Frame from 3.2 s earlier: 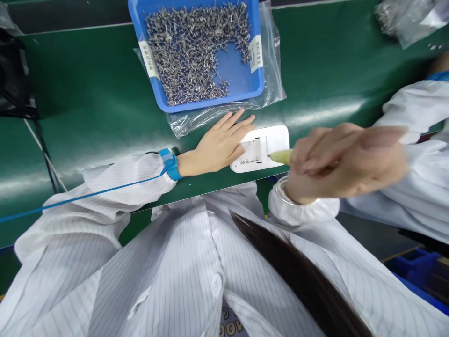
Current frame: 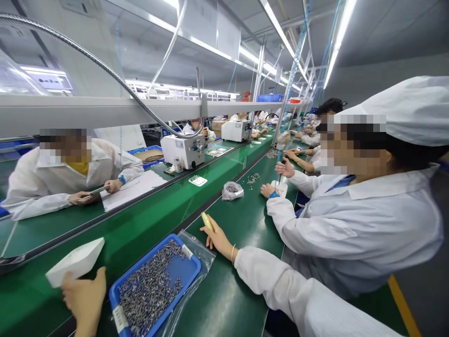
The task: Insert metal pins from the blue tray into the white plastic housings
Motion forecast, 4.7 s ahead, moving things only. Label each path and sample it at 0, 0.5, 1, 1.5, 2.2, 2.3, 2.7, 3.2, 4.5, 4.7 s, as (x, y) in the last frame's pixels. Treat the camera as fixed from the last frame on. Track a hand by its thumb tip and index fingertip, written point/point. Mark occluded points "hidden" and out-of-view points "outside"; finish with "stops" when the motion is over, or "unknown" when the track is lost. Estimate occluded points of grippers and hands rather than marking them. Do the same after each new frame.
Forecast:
yellow-handled screwdriver: (208, 223) (205, 219) (188, 219) (180, 216) (179, 219) (179, 218) (180, 217) stops
right hand: (205, 228)/(205, 216) (199, 233)/(199, 215) (182, 231)/(181, 220) (176, 220)/(175, 215) (176, 217)/(180, 215) (177, 216)/(180, 215) (174, 219)/(175, 216) (175, 218)/(176, 214) stops

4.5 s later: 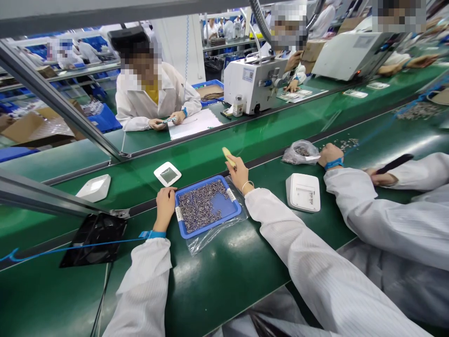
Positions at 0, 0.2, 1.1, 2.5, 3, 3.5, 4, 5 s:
yellow-handled screwdriver: (229, 157) (230, 159) (232, 156) (224, 166) (230, 159) (233, 158) (224, 167) (232, 160)

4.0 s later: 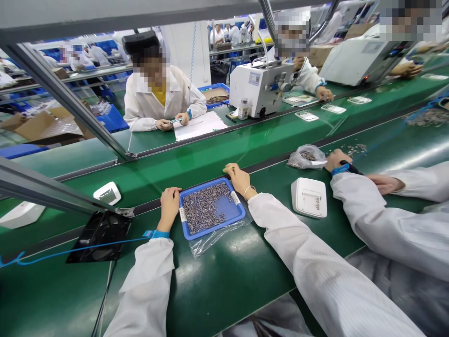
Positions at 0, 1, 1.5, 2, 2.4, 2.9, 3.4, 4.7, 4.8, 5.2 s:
yellow-handled screwdriver: (228, 169) (236, 162) (237, 162) (230, 166) (229, 168) (230, 167) (226, 168) (230, 165) (235, 162) (236, 161)
right hand: (229, 168)/(227, 165) (237, 163)/(234, 161) (237, 163)/(235, 161) (234, 164)/(233, 162) (231, 165)/(230, 164) (232, 165)/(231, 164) (228, 168)/(226, 165) (231, 166)/(229, 163) stops

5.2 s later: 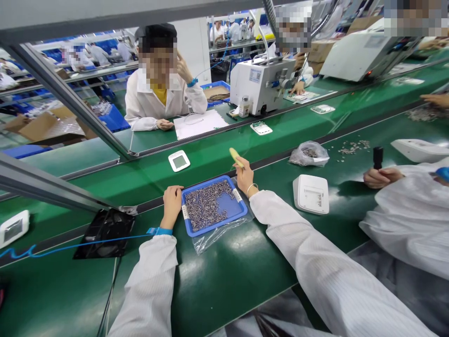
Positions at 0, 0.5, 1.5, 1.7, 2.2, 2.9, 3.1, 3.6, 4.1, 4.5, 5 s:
yellow-handled screwdriver: (237, 158) (237, 158) (239, 158) (232, 164) (233, 163) (231, 162) (238, 160) (272, 227) (268, 228) (260, 232) hidden
left hand: (178, 189)/(184, 189) (178, 189)/(184, 189) (178, 189)/(184, 189) (178, 189)/(184, 189) (178, 189)/(184, 189) (178, 189)/(184, 189) (178, 188)/(183, 188) (204, 197)/(205, 194) (221, 197)/(220, 194) (219, 191)/(220, 190) (225, 202)/(228, 201)
right hand: (235, 163)/(232, 159) (237, 162)/(235, 158) (241, 161)/(238, 157) (236, 162)/(234, 159) (236, 162)/(234, 160) (233, 164)/(232, 159) (240, 163)/(236, 159) (271, 207)/(265, 199) (272, 240)/(257, 241) (255, 233)/(253, 233) (231, 208)/(227, 200)

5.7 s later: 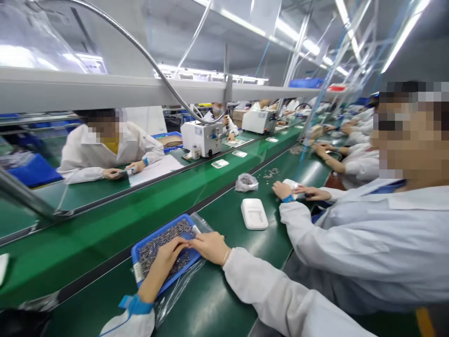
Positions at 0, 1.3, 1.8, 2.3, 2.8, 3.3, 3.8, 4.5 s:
yellow-handled screwdriver: hidden hidden hidden hidden hidden (226, 299) (218, 295) (219, 288)
white plastic housing: (254, 213) (254, 213) (254, 213) (254, 213) (260, 225) (220, 277) stops
left hand: (190, 241)/(193, 242) (191, 245)/(194, 238) (187, 246)/(192, 238) (191, 246)/(193, 238) (222, 299)/(224, 277) (224, 315)/(211, 265) (221, 314)/(211, 269) (223, 313)/(214, 266)
right hand: (195, 244)/(196, 242) (194, 243)/(196, 241) (195, 244)/(195, 242) (212, 241)/(212, 238) (260, 242)/(261, 242) (212, 301)/(213, 300) (210, 289)/(215, 289) (213, 289)/(217, 286)

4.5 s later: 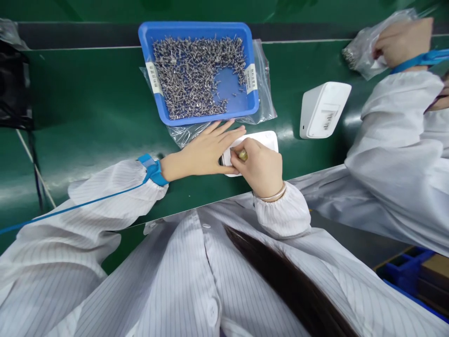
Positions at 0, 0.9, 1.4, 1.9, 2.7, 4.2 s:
yellow-handled screwdriver: (242, 154) (259, 157) (246, 146) (247, 145) (236, 154) (263, 138)
white plastic housing: (251, 150) (246, 154) (243, 158) (242, 159) (251, 150) outside
left hand: (241, 173)/(246, 133) (240, 164)/(247, 131) (236, 151)/(245, 134) (234, 152)/(244, 136) (234, 160)/(244, 135) outside
right hand: (236, 152)/(239, 151) (248, 148)/(240, 148) (323, 99)/(280, 140) (323, 108)/(280, 145) (253, 143)/(246, 163) (276, 112)/(264, 131)

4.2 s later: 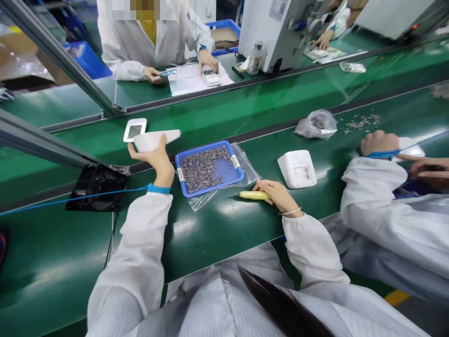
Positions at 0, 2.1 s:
white plastic housing: (156, 140) (128, 141)
white plastic housing: (297, 169) (290, 180)
right hand: (256, 178)/(256, 190) (286, 190)/(281, 191)

